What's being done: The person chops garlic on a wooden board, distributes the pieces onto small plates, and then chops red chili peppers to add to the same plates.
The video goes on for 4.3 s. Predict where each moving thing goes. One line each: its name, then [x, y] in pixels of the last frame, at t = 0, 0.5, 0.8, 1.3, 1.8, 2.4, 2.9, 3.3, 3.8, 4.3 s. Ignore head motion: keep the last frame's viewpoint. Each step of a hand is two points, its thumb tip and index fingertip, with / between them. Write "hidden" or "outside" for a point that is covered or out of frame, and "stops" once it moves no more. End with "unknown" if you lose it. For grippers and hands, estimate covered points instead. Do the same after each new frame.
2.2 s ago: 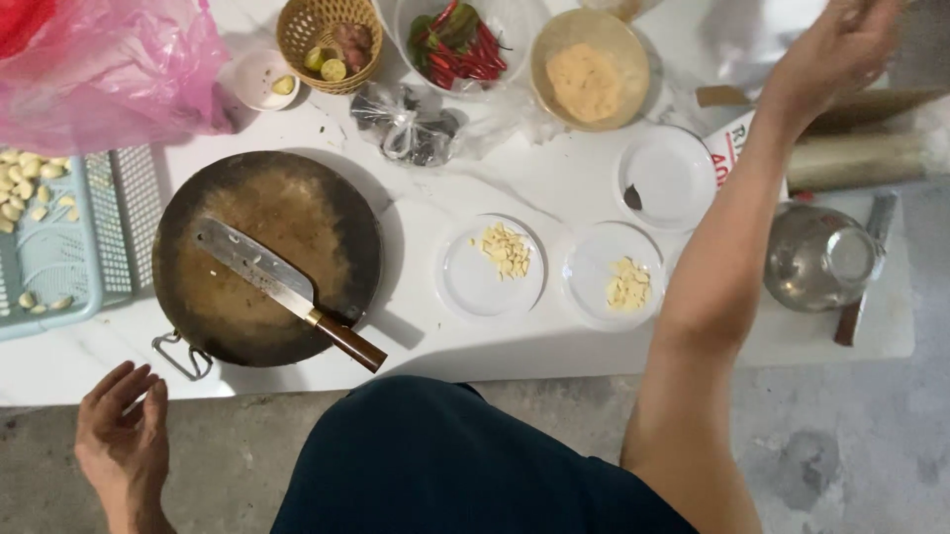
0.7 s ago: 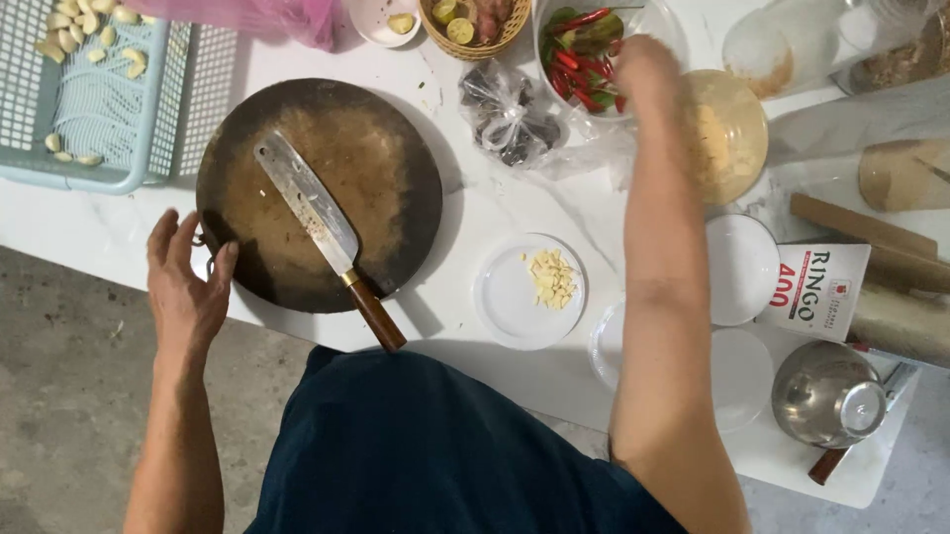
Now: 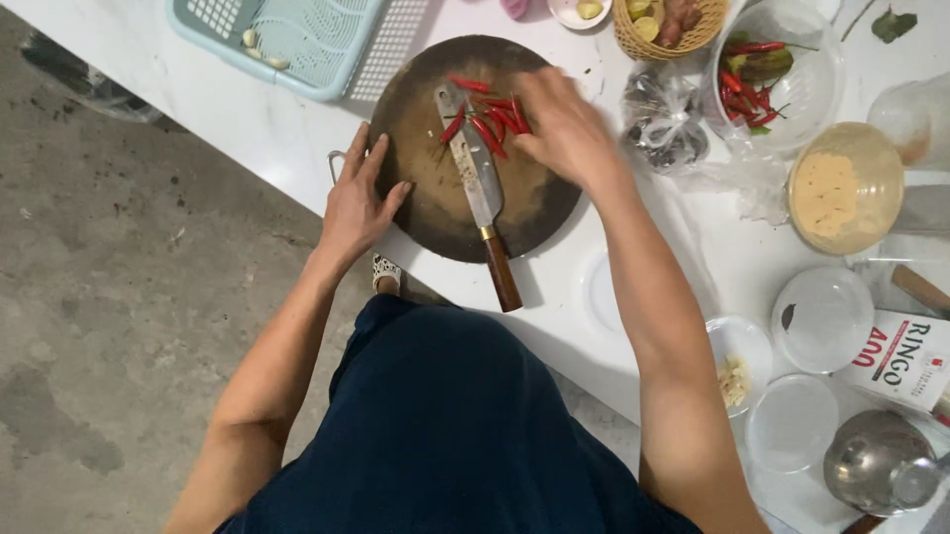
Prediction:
cleaver with wooden handle: [479, 193] [498, 206] [528, 231] [545, 261] [550, 259] [524, 254] [543, 230] [534, 250] [530, 255] [534, 245]
handful of red chili peppers: [487, 116] [508, 105] [508, 105] [520, 89] [512, 79] [512, 72] [492, 94] [495, 106] stops
left hand: [405, 189]/[382, 139] [448, 135]/[443, 111] [447, 100]/[449, 91] [479, 50]/[476, 40] [467, 53]/[486, 41] [464, 75]/[469, 53] [437, 131]/[442, 114] [429, 119]/[433, 111] [439, 130]/[449, 116] [480, 128]/[486, 112]
right hand: [521, 146]/[524, 89] [511, 289]/[513, 241] [532, 302]/[550, 269] [537, 313]/[552, 289] [541, 310]/[553, 287] [522, 299]/[535, 278] [537, 273]/[549, 254] [532, 296]/[540, 276] [528, 298]/[535, 280] [534, 284]/[541, 269]

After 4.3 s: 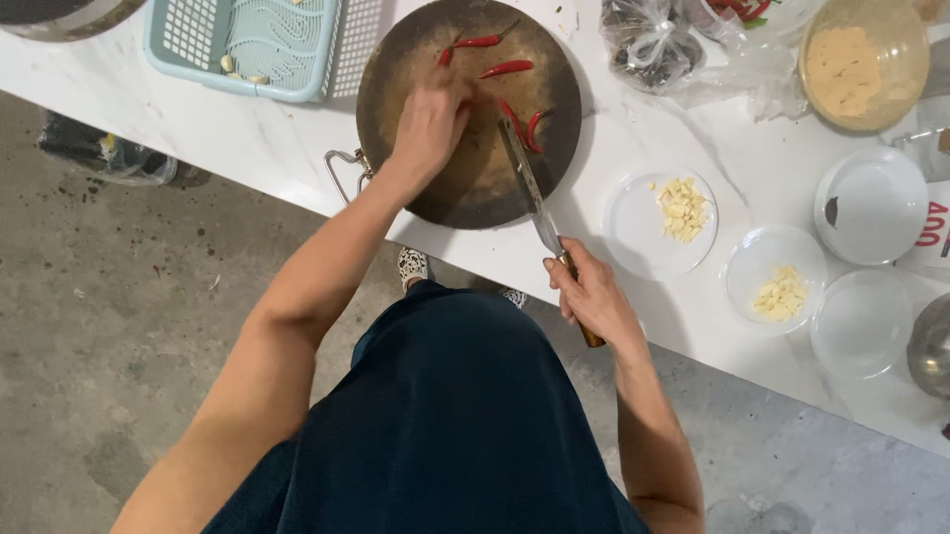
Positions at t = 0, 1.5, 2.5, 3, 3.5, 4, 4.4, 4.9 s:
cleaver with wooden handle: [543, 223] [487, 179] [469, 162] [475, 161] [482, 177] [468, 163] [479, 182] [469, 165]
handful of red chili peppers: [478, 95] [446, 149] stops
left hand: [464, 116]/[467, 98] [446, 165]/[451, 148] [445, 163]/[449, 149] [442, 161]/[443, 148] [441, 163]/[443, 146] [433, 169]/[436, 151] stops
right hand: [547, 263]/[553, 246] [521, 222]/[521, 224] [509, 208]/[509, 210] [504, 207]/[512, 209] [512, 218]/[516, 219] [498, 207]/[504, 203] [510, 223]/[516, 228] [494, 210]/[503, 203]

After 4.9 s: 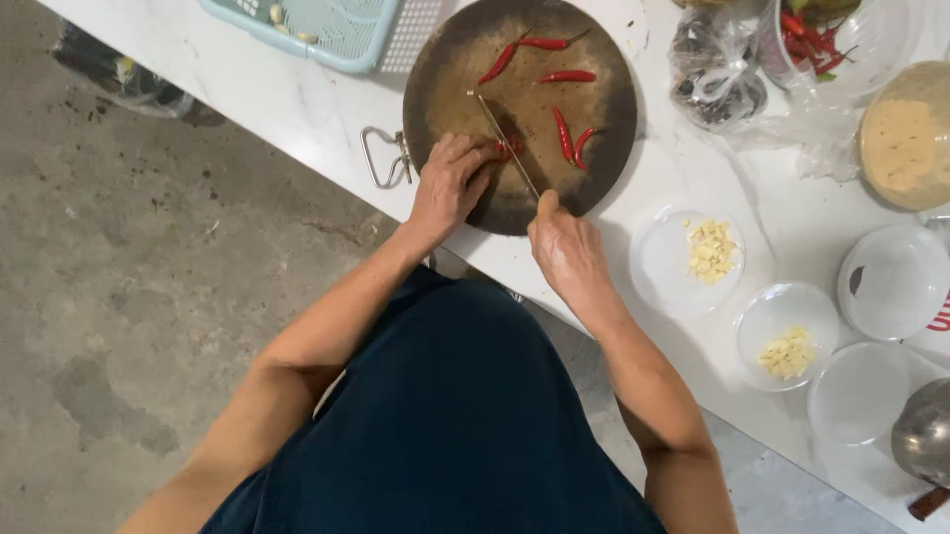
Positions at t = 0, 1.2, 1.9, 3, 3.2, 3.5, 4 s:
cleaver with wooden handle: [522, 169] [513, 157] [512, 171] [515, 158] [513, 176] [503, 160] [506, 165]
right hand: [539, 218]/[549, 214] [534, 203]/[543, 202] [534, 216]/[543, 209] [536, 207]/[544, 203] [537, 219]/[545, 217] [524, 204]/[533, 199] [528, 210]/[539, 202]

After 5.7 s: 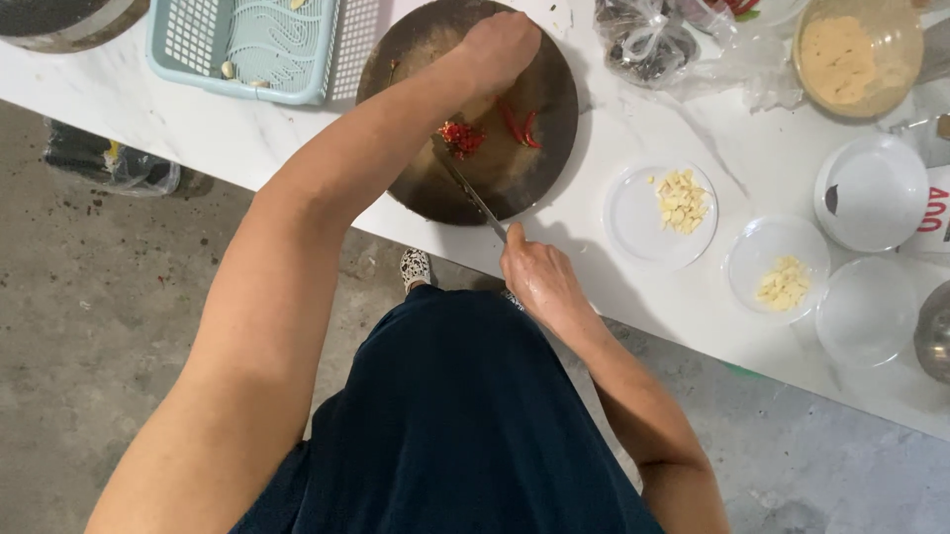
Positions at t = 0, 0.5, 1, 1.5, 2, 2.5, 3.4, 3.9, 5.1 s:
cleaver with wooden handle: [482, 205] [498, 191] [487, 188] [490, 188] [494, 186] [485, 186] [457, 168] [455, 168] [468, 183]
handful of red chili peppers: [460, 138] [442, 145] [444, 146] [438, 152] [444, 149] [453, 146] stops
left hand: [509, 65]/[518, 47] [421, 148]/[411, 137] [405, 183]/[407, 157] [435, 179]/[427, 166] [427, 172]/[421, 163] [427, 178]/[426, 166] stops
right hand: [508, 251]/[514, 247] [512, 228]/[526, 223] [512, 229]/[525, 234] [515, 230]/[528, 235] [517, 227]/[530, 232] [516, 227]/[523, 235] [485, 209]/[491, 199] [482, 208]/[490, 202] [501, 221]/[506, 218]

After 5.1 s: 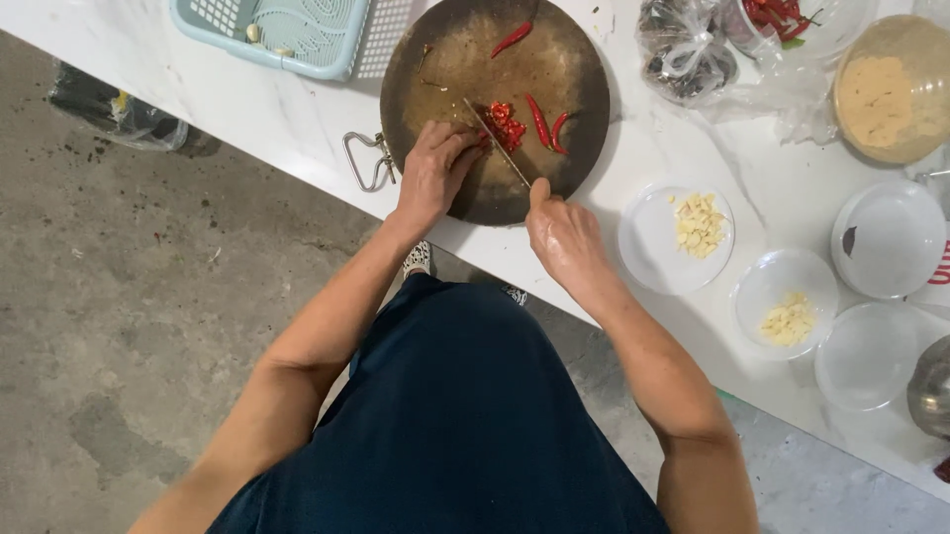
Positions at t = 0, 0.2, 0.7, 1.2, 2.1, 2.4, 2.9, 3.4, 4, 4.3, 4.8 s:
cleaver with wooden handle: [511, 163] [499, 153] [512, 163] [511, 168] [484, 142] [499, 160] [499, 158] [494, 152] [492, 153] [492, 166] [500, 151]
left hand: [477, 153]/[478, 137] [478, 151]/[480, 131] [461, 167]/[457, 135] [460, 150]/[468, 128] [466, 153]/[470, 138] [468, 154]/[469, 140] [462, 159]/[468, 140] [466, 157]/[469, 144] [460, 162]/[467, 148] [462, 157]/[466, 142] [451, 159]/[455, 145]
right hand: [540, 205]/[546, 202] [529, 200]/[532, 195] [540, 209]/[548, 210] [541, 212]/[548, 214] [510, 189]/[520, 183] [525, 205]/[534, 203] [521, 201]/[532, 201] [514, 197]/[524, 192] [514, 198]/[524, 193] [517, 209]/[526, 207] [522, 194]/[531, 188]

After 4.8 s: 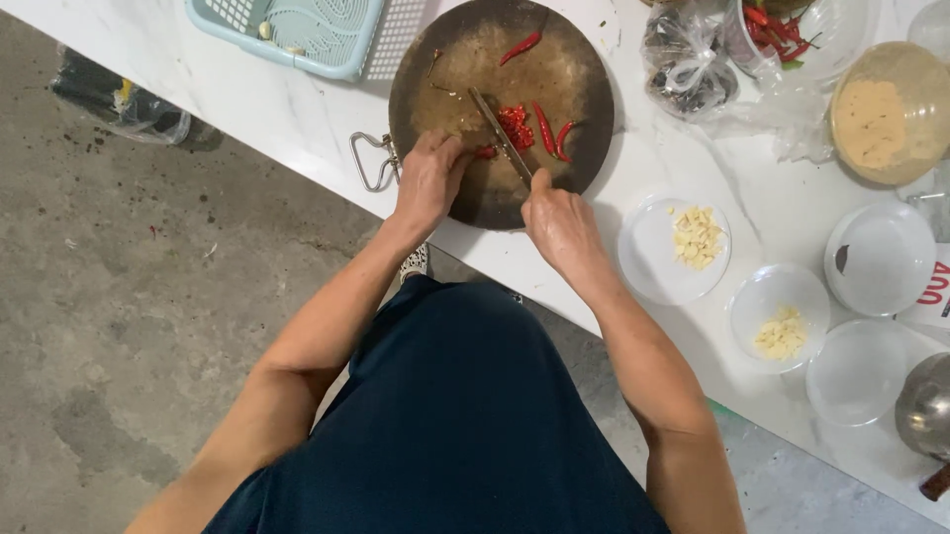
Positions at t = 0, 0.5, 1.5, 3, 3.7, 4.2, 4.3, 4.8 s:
cleaver with wooden handle: [514, 154] [515, 172] [505, 155] [509, 172] [589, 231] [579, 209] [576, 209] [567, 206]
left hand: [465, 159]/[470, 146] [477, 165]/[488, 148] [477, 162]/[483, 145] [474, 158]/[474, 144] [495, 172]/[489, 101] [503, 173]/[512, 93] [471, 156]/[476, 90] [511, 170]/[503, 99]
right hand: [533, 198]/[542, 193] [539, 215]/[547, 217] [525, 197]/[533, 193] [532, 216]/[539, 217] [590, 248]/[596, 257] [577, 226]/[575, 231] [578, 226]/[574, 231] [566, 222]/[563, 222]

